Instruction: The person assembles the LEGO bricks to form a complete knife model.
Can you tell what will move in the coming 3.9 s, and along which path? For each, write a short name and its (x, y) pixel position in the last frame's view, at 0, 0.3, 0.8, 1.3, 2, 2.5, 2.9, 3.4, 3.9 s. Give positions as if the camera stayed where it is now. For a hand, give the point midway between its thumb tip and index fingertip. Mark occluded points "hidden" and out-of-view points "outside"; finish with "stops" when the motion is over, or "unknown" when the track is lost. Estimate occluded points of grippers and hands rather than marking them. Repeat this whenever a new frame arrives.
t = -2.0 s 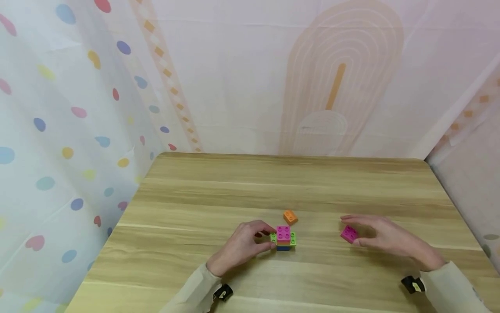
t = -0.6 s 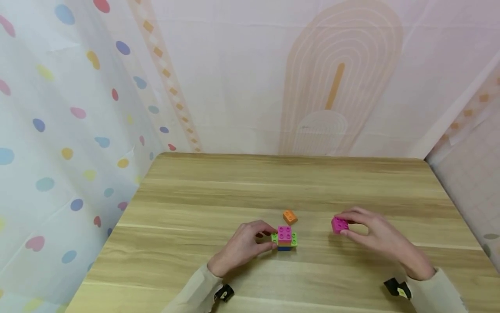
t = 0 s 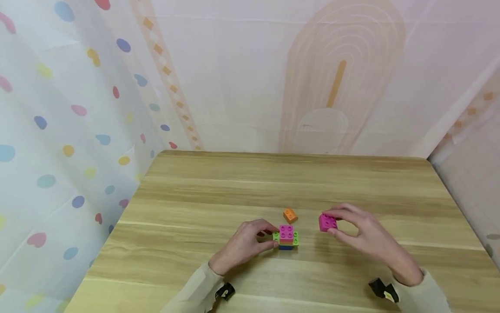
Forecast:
magenta square LEGO brick: (327, 223) (317, 223) (301, 225) (289, 229) stops
right hand: (314, 221) (305, 222) (288, 225) (276, 229) stops

